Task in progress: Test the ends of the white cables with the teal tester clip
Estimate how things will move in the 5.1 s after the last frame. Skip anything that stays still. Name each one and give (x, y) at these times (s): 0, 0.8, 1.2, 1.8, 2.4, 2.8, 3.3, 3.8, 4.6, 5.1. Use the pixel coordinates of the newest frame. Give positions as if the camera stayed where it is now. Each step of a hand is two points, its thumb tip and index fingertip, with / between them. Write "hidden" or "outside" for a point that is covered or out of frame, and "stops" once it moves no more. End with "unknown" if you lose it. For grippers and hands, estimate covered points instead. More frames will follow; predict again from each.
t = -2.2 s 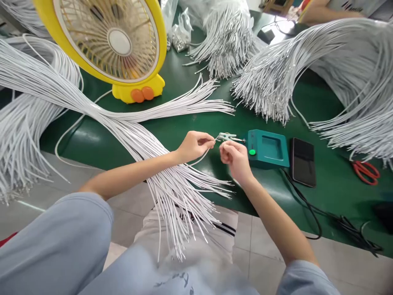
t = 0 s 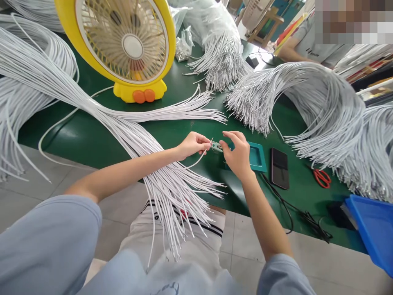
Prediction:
white cable: (196, 163) (197, 164) (197, 163) (196, 158) (195, 164) (196, 163) (194, 164) (196, 163) (195, 180) (151, 120)
left hand: (213, 146)/(212, 145) (215, 150)/(212, 149) (217, 149)/(213, 149) (209, 143)/(210, 147) (207, 148)/(211, 142) (207, 150)/(209, 145) (207, 149)/(209, 144) (213, 146)/(216, 140) (236, 206)/(224, 202) (177, 118)/(175, 114)
right hand: (220, 142)/(219, 134) (215, 143)/(214, 146) (219, 144)/(217, 146) (216, 150)/(218, 156) (219, 150)/(220, 151) (220, 151)/(221, 153) (219, 147)/(219, 147) (244, 137)/(236, 133) (205, 161)/(197, 161) (197, 178)/(189, 179)

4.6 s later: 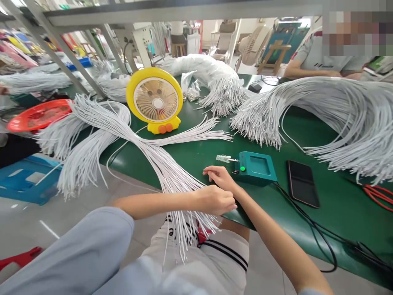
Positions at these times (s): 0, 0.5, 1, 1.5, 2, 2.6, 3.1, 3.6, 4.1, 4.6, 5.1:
white cable: (200, 187) (168, 143) (170, 142) hidden hidden hidden hidden hidden hidden hidden hidden
white cable: hidden hidden hidden (203, 195) (198, 174) (202, 175) (203, 176) (203, 175) (201, 171) (203, 174) (203, 174)
left hand: (236, 211)/(228, 209) (185, 140)/(184, 138) (182, 136)/(183, 137) (223, 198)/(221, 198) (212, 158)/(214, 160) (217, 165)/(215, 166) (217, 167)/(214, 167) (216, 167)/(213, 166) (216, 161)/(213, 161) (216, 162)/(215, 166) (216, 162)/(215, 166)
right hand: (209, 172)/(203, 172) (202, 186)/(196, 188) (203, 186)/(196, 187) (206, 172)/(204, 172) (214, 159)/(213, 157) (216, 163)/(218, 155) (217, 164)/(215, 161) (216, 163)/(215, 161) (217, 165)/(218, 169) (219, 163)/(214, 157) (220, 160)/(216, 157)

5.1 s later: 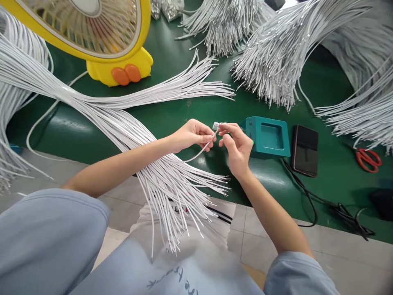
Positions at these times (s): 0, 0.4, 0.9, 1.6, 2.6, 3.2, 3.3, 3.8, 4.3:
left hand: (220, 139)/(215, 142) (220, 143)/(217, 143) (220, 139)/(216, 140) (219, 144)/(213, 142) (212, 130)/(215, 121) (213, 133)/(215, 125) (212, 134)/(214, 126) (211, 135)/(213, 129) (210, 131)/(212, 123)
right hand: (223, 134)/(218, 128) (216, 134)/(215, 134) (223, 132)/(220, 132) (218, 137)/(214, 140) (229, 130)/(229, 126) (230, 131)/(229, 133) (228, 132)/(228, 134) (226, 132)/(226, 133) (250, 116)/(240, 109)

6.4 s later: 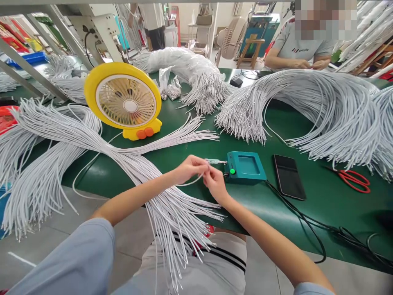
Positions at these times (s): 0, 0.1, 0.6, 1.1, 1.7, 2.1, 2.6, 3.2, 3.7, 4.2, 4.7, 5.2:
left hand: (211, 172)/(209, 177) (205, 163)/(204, 166) (206, 167)/(205, 169) (206, 166)/(205, 169) (208, 171)/(206, 172) (207, 168)/(206, 170) (207, 169)/(205, 171) (205, 163)/(204, 164) (207, 171)/(204, 174) stops

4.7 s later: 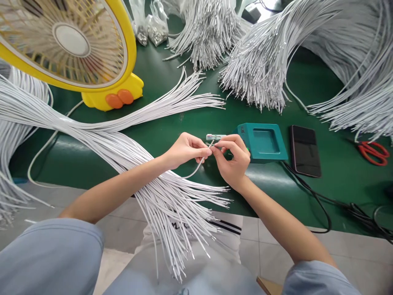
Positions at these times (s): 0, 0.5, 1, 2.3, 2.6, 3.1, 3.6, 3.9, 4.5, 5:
white cable: (195, 172) (194, 171) (194, 171) (193, 170) (193, 170) (192, 171) (193, 172) (191, 164) (191, 170) (187, 164)
left hand: (216, 155)/(208, 156) (216, 157)/(208, 155) (216, 150)/(210, 154) (216, 155)/(209, 154) (216, 152)/(209, 153) (217, 151)/(210, 153) (216, 153)/(210, 156) (206, 148)/(207, 152) (211, 147)/(208, 149) (209, 150)/(208, 152)
right hand: (214, 146)/(214, 148) (213, 145)/(215, 151) (214, 146)/(216, 153) (214, 145)/(214, 147) (217, 147)/(218, 153) (220, 144)/(210, 147) (212, 147)/(214, 154) (212, 151)/(217, 157) (214, 145)/(205, 139) (211, 148)/(212, 153)

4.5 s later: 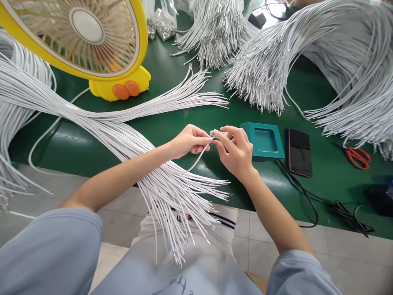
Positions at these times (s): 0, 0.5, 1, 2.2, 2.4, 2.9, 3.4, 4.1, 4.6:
white cable: (196, 163) (193, 158) (194, 161) (195, 162) (194, 160) (201, 177) (191, 174) (181, 176) (148, 118)
left hand: (217, 142)/(214, 144) (215, 145)/(213, 148) (212, 137)/(214, 126) (212, 140)/(211, 131) (214, 136)/(212, 127) (246, 168)/(235, 169) (248, 159)/(229, 168) (209, 166)/(212, 167) (166, 121)/(164, 112)
right hand: (219, 141)/(211, 135) (217, 143)/(217, 148) (229, 133)/(223, 133) (237, 123)/(230, 123) (244, 120)/(234, 118) (224, 150)/(213, 150) (214, 158)/(203, 156) (202, 165)/(195, 167) (201, 167)/(193, 168)

